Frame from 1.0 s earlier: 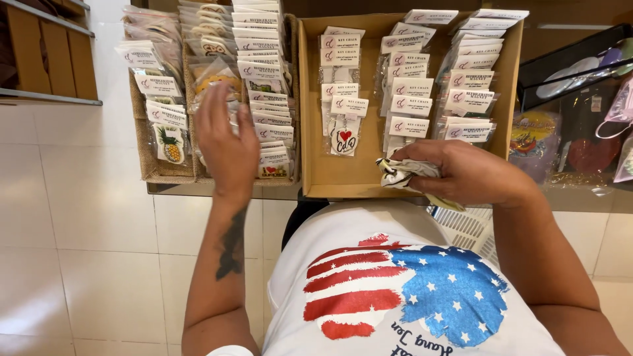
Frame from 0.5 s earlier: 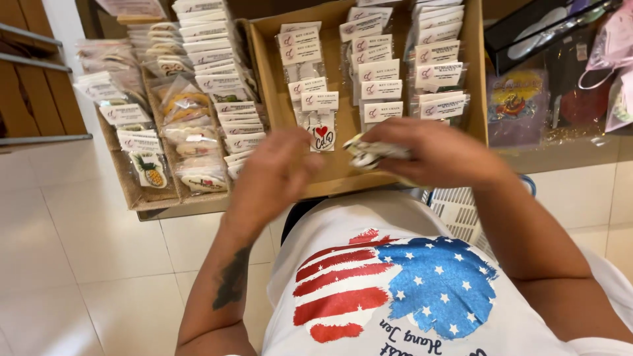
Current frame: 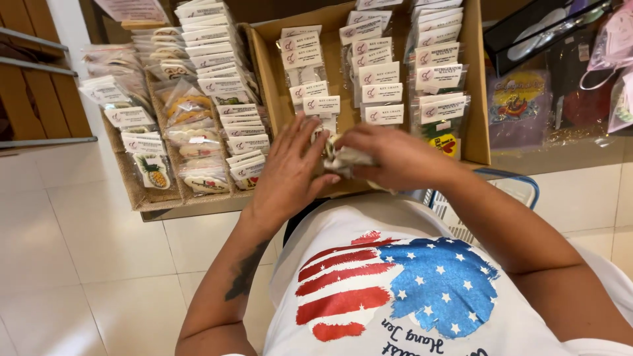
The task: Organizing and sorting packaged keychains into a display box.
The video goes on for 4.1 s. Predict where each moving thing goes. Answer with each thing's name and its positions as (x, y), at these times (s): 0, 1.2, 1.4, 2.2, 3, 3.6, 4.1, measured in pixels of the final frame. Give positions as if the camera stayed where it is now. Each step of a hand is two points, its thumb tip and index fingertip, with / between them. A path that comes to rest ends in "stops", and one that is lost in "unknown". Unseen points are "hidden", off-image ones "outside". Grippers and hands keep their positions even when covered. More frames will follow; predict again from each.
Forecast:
crumpled yellow and white cleaning cloth: (346, 159) (222, 139) (242, 143) (169, 128) (356, 148) (505, 128) (515, 129)
left hand: (338, 177)/(329, 132) (241, 181)/(250, 161) (243, 175)/(195, 148) (250, 175)/(205, 156) (335, 150)/(334, 114) (356, 145)/(359, 105) (401, 172)/(397, 139)
right hand: (356, 173)/(341, 148) (256, 151)/(187, 137) (275, 144)/(219, 143) (194, 119)/(157, 116) (374, 160)/(355, 138) (510, 144)/(510, 104) (530, 150)/(522, 104)

